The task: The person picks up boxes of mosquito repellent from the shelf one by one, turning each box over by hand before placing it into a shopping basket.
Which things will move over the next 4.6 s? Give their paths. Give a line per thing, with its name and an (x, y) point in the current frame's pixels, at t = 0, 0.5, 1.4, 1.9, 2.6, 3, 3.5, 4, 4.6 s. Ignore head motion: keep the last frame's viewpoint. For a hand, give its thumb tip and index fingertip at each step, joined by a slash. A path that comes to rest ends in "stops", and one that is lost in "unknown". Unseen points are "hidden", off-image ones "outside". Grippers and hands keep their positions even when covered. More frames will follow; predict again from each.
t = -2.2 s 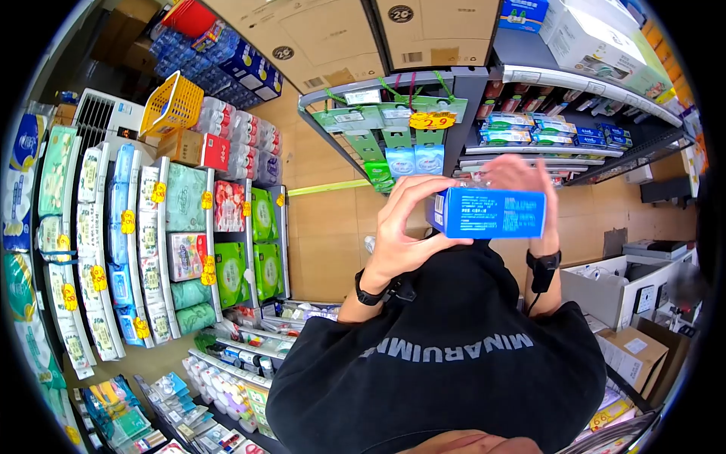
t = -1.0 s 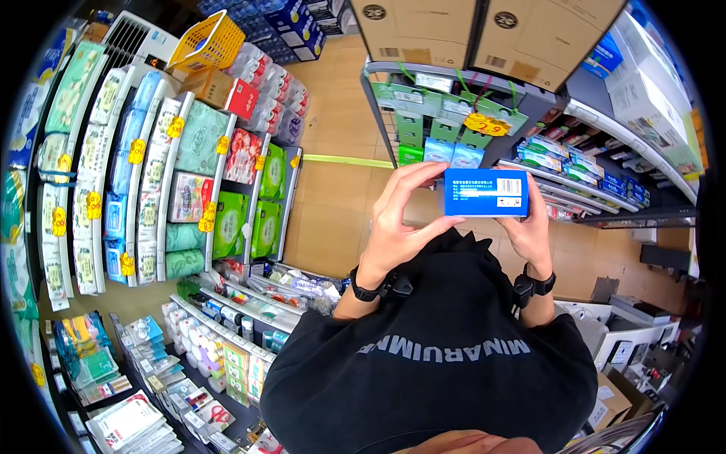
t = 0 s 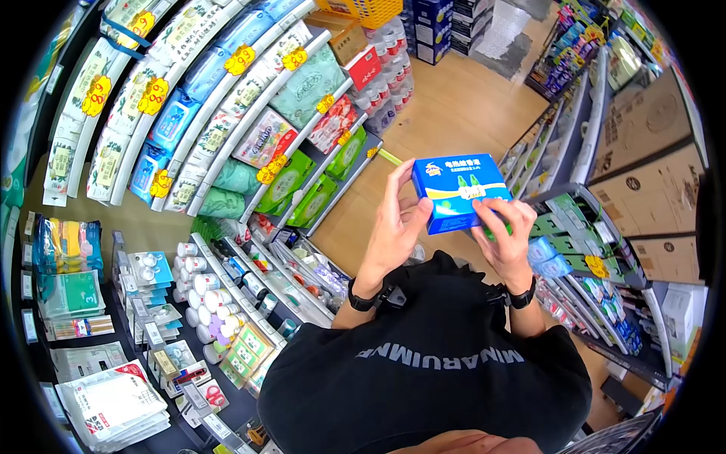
blue mosquito repellent box: (462, 193) (408, 118) (461, 16) outside outside (356, 1) (352, 6) outside outside
left hand: (434, 203)/(412, 162) (379, 135)/(363, 114) (444, 12)/(435, 3) outside outside outside outside outside outside
right hand: (477, 225)/(477, 205) (456, 140)/(460, 112) (493, 38)/(493, 33) outside outside outside/(368, 1) (362, 3)/(364, 6) outside outside

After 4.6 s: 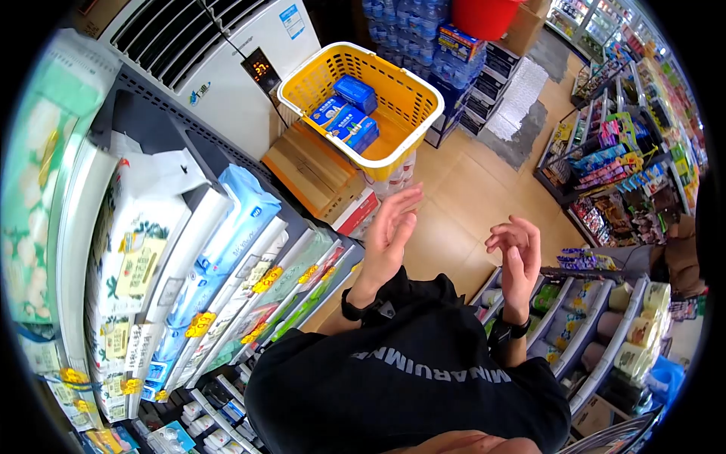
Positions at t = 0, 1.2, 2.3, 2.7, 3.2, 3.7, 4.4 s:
left hand: (411, 216)/(415, 192) outside/(405, 453) outside outside unknown
right hand: (510, 247)/(511, 217) outside outside outside outside outside outside

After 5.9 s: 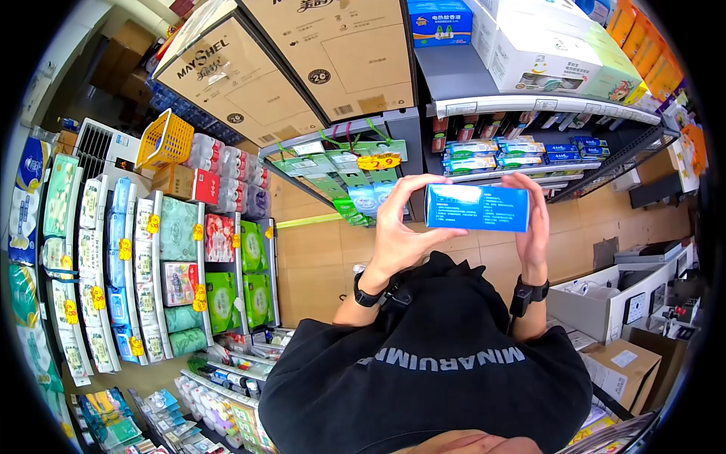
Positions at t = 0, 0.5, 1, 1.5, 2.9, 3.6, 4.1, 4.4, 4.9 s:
blue mosquito repellent box: (476, 208) (470, 209) (471, 205) (467, 203) (464, 245) (472, 218) (491, 223) (485, 255) (474, 228)
left hand: (460, 234)/(442, 181) (454, 233)/(434, 184) (457, 234)/(435, 171) (454, 232)/(435, 187) (449, 270)/(443, 214) (459, 224)/(458, 191) (427, 242)/(462, 203) (460, 264)/(474, 203) (459, 242)/(452, 199)
right hand: (536, 204)/(514, 176) (497, 229)/(514, 185) (501, 222)/(514, 182) (498, 210)/(493, 173) (498, 211)/(461, 206) (490, 238)/(515, 193) (512, 238)/(520, 184) (508, 247)/(483, 202) (529, 230)/(499, 186)

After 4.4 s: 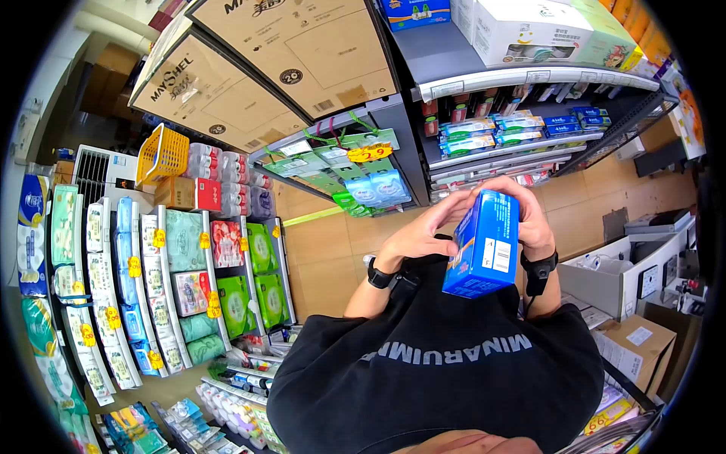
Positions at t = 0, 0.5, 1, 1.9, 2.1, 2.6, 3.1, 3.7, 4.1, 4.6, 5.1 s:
blue mosquito repellent box: (483, 244) (466, 216) (437, 203) (207, 257) (174, 253) (149, 250) (136, 193) (141, 154) (134, 144) (127, 144) (143, 154)
left hand: (457, 256)/(469, 188) (456, 232)/(444, 187) (435, 223)/(406, 182) (245, 256)/(210, 256) (211, 266)/(202, 262) (171, 261)/(169, 257) (153, 210)/(152, 208) (151, 166)/(149, 168) (145, 154)/(146, 156) (138, 152)/(136, 153) (139, 168)/(140, 176)
right hand: (506, 235)/(478, 187) (527, 217)/(492, 169) (482, 225)/(472, 172) (254, 235)/(253, 210) (213, 242)/(214, 202) (185, 233)/(183, 215) (163, 181)/(165, 172) (166, 144)/(168, 139) (154, 133)/(156, 128) (142, 134)/(145, 130) (152, 148)/(157, 145)

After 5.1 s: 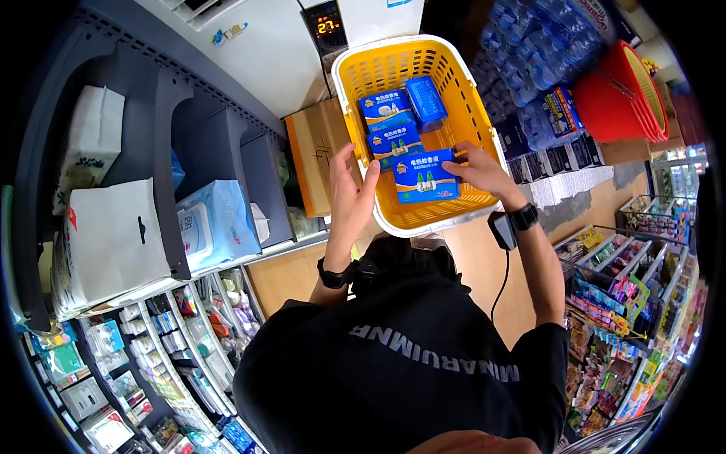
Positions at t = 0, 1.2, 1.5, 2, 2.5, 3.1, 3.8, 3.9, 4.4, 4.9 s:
blue mosquito repellent box: (395, 144) (395, 144) (398, 148) (424, 154) (444, 152) (438, 151) (441, 153) (441, 152) (440, 151) (437, 147)
blue mosquito repellent box: (425, 176) (408, 185) stops
right hand: (446, 161)/(455, 151) (409, 135)/(414, 111) (408, 160)/(402, 123) (430, 157)/(430, 131) (440, 159)/(450, 145) (428, 164)/(443, 147) (443, 159)/(448, 153) (442, 159)/(447, 152) (437, 157)/(445, 145) (431, 157)/(442, 144)

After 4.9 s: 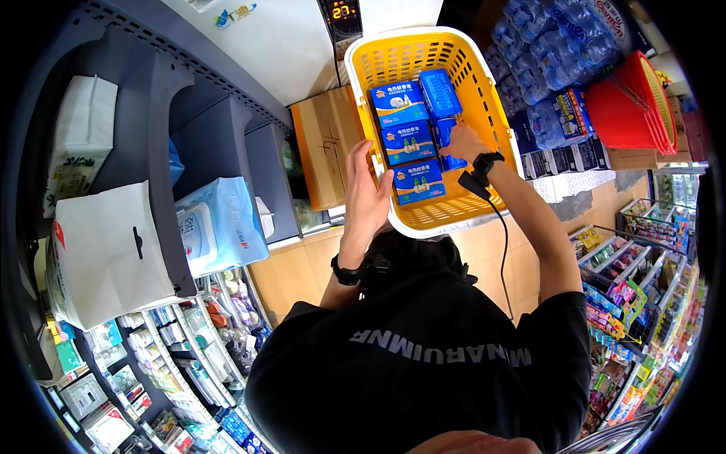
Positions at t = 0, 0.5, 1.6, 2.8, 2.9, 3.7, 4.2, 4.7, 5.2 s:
left hand: (389, 172)/(370, 141) (390, 171)/(372, 141) (399, 399)/(422, 373) outside/(298, 447) outside/(291, 453) outside outside outside outside
right hand: (443, 153)/(455, 140) (450, 153)/(465, 133) (464, 428)/(495, 412) outside outside outside outside outside outside

